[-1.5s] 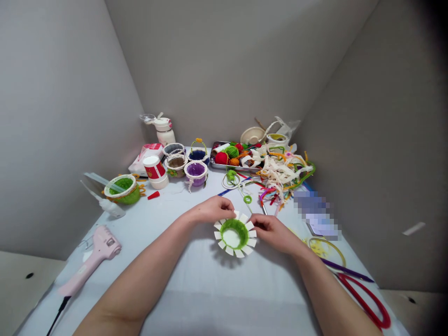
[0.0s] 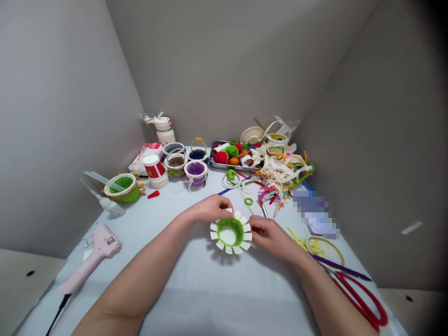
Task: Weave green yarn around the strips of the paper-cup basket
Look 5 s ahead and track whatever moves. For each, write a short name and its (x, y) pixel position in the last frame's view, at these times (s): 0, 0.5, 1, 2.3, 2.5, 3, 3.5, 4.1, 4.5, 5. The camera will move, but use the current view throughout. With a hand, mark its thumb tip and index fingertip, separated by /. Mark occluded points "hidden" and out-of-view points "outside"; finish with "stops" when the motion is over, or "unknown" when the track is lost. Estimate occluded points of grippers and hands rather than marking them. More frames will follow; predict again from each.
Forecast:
left hand: (232, 217)/(231, 217) (238, 221)/(236, 220) (237, 218)/(233, 218) (230, 219)/(235, 216) (239, 220)/(240, 218) (238, 217)/(234, 218) (236, 214)/(232, 214) (238, 219)/(237, 218) (236, 216)/(232, 216) (236, 217)/(232, 217)
right hand: (249, 232)/(248, 238) (245, 228)/(244, 234) (255, 222)/(252, 226) (247, 226)/(243, 227) (244, 226)/(239, 227) (255, 218)/(255, 221) (258, 224)/(258, 229) (246, 229)/(244, 232) (256, 221)/(253, 224) (256, 229)/(254, 232)

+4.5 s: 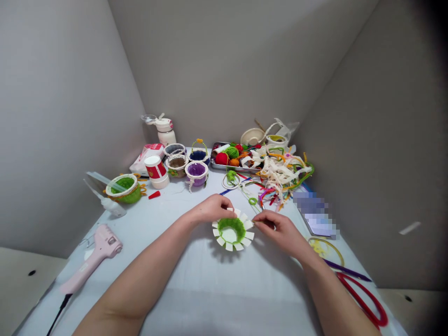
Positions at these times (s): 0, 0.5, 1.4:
right hand: (256, 222)/(253, 224) (257, 229)/(255, 232) (247, 229)/(244, 232)

